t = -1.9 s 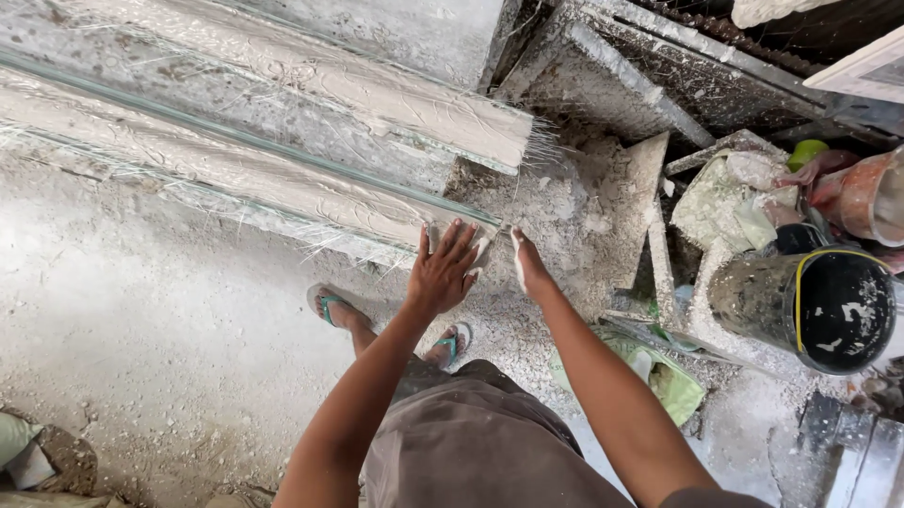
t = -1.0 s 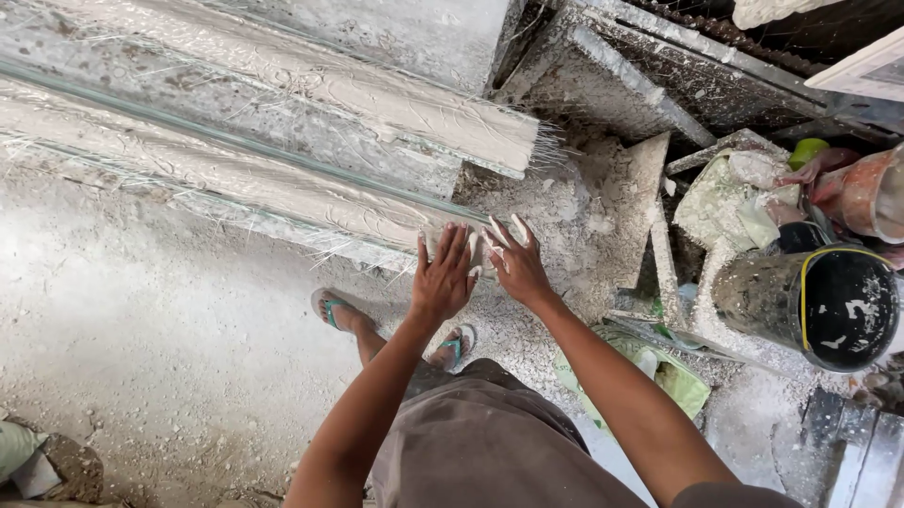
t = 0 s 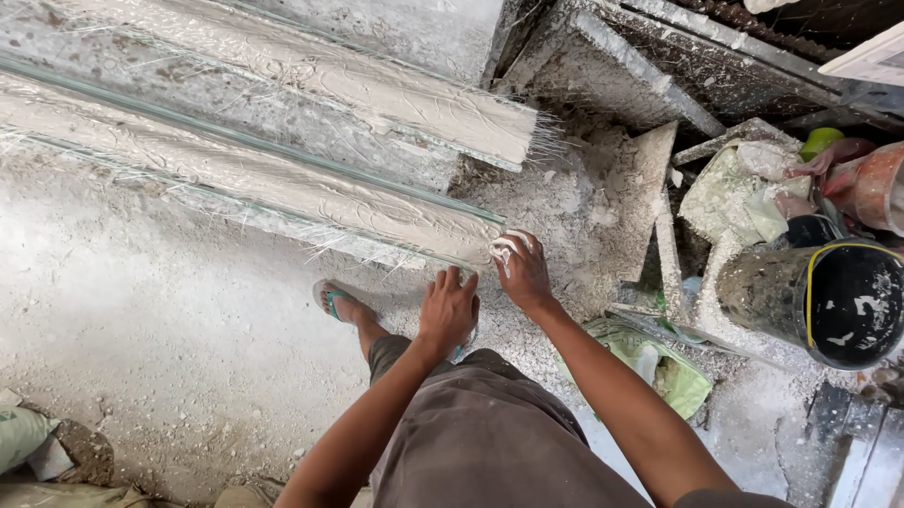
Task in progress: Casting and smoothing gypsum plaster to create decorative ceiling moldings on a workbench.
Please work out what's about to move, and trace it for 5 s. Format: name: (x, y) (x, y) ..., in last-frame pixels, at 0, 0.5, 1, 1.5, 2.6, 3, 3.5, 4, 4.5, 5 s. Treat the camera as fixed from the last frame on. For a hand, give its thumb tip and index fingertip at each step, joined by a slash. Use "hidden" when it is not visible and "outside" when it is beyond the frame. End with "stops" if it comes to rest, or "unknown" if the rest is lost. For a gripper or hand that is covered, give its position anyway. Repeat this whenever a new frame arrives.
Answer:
left hand: (476, 297)/(473, 274) (460, 282)/(463, 267) (437, 272)/(419, 245) (388, 246)/(373, 220) (43, 163)/(35, 143) outside outside outside outside outside
right hand: (497, 258)/(498, 245) (498, 264)/(498, 251) (469, 253)/(466, 213) (386, 215)/(372, 174) (35, 136)/(5, 91) outside outside outside outside outside

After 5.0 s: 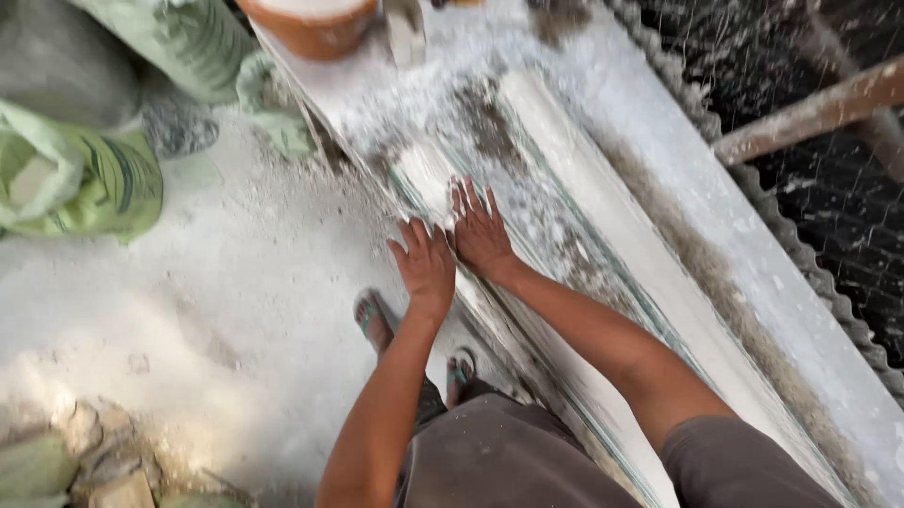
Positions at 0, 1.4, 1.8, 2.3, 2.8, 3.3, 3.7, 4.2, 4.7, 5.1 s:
left hand: (441, 241)/(431, 229) (383, 179)/(379, 157) (438, 313)/(425, 297) outside outside outside outside outside outside outside
right hand: (448, 229)/(455, 186) (445, 199)/(479, 177) (512, 311)/(538, 295) (607, 432)/(631, 408) outside outside outside outside outside outside

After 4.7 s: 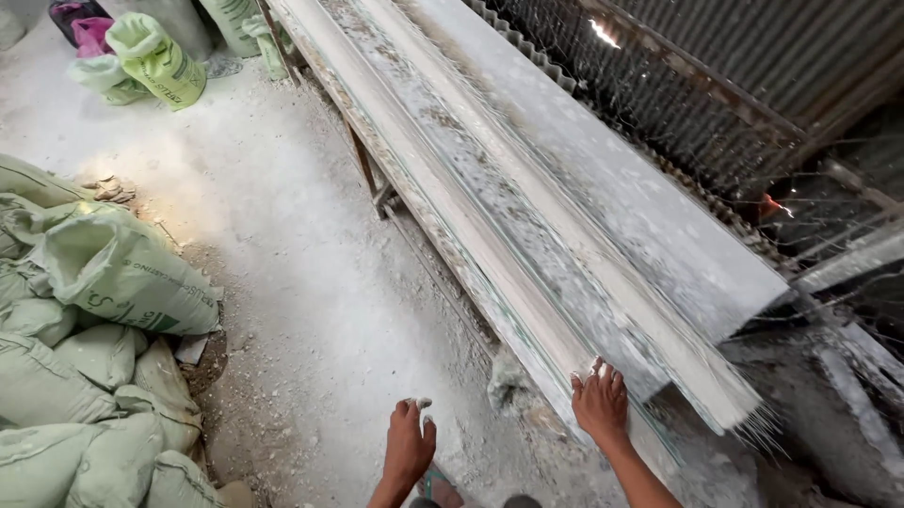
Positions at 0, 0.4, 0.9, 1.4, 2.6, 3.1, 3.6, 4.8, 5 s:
left hand: (428, 422)/(425, 402) (530, 470)/(528, 447) (523, 463)/(517, 443) (489, 415)/(480, 399) (261, 180)/(254, 169) (241, 128)/(233, 122) (166, 29)/(163, 19) outside outside
right hand: (576, 378)/(603, 363) (634, 464)/(660, 445) (649, 459)/(670, 427) (577, 375)/(587, 338) (372, 141)/(375, 116) (321, 84)/(326, 62) (286, 40)/(293, 24) outside outside

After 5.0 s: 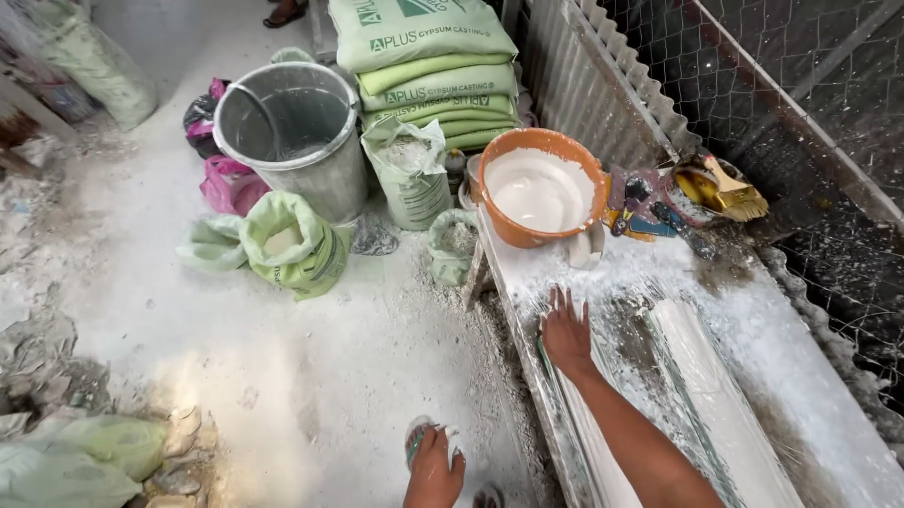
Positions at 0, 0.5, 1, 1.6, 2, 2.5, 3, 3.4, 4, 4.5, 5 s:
left hand: (458, 455)/(453, 427) (456, 387)/(455, 366) (559, 357)/(549, 337) (630, 313)/(627, 291) (709, 290)/(728, 285) (691, 292)/(692, 292) (697, 275)/(699, 285) (702, 296)/(717, 323) (762, 432)/(794, 461) (695, 293)/(711, 312) (737, 377)/(753, 403)
right hand: (543, 318)/(553, 298) (607, 308)/(593, 321) (691, 381)/(679, 386) (776, 384)/(755, 395) (757, 418)/(755, 430) (743, 445)/(739, 452) (727, 435)/(728, 447) (725, 473)/(724, 500) (734, 491)/outside (733, 395)/(760, 405) (787, 491)/outside

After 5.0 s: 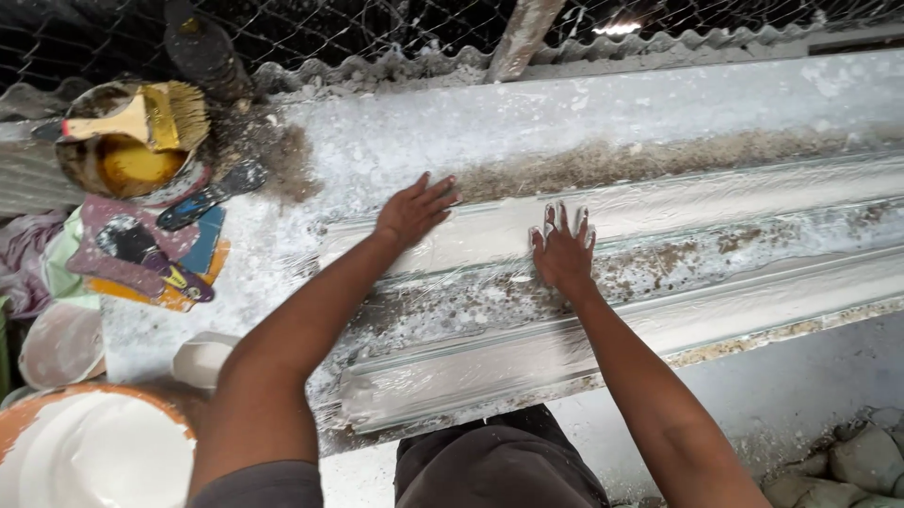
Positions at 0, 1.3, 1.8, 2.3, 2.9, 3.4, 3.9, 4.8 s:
left hand: (423, 224)/(449, 213) outside outside outside outside outside outside outside
right hand: (533, 232)/(552, 207) outside outside outside outside outside outside outside

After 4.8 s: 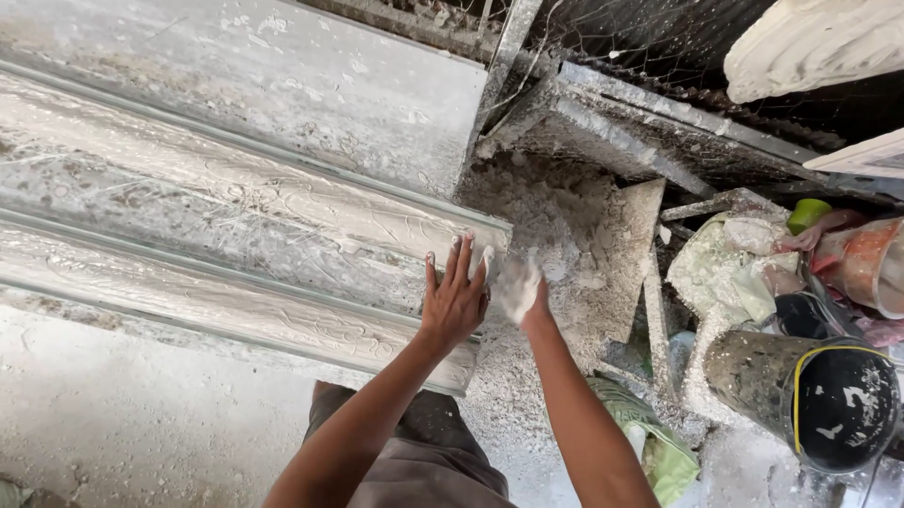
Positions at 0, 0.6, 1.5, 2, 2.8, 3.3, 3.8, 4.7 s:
left hand: (484, 293)/(483, 262) (454, 274)/(455, 259) (365, 270)/(337, 249) (277, 264)/(250, 245) (56, 208)/(15, 177) outside outside outside
right hand: (524, 258)/(502, 257) (488, 243)/(492, 234) (355, 246)/(327, 206) (269, 238)/(234, 195) (75, 157)/(23, 110) outside outside outside

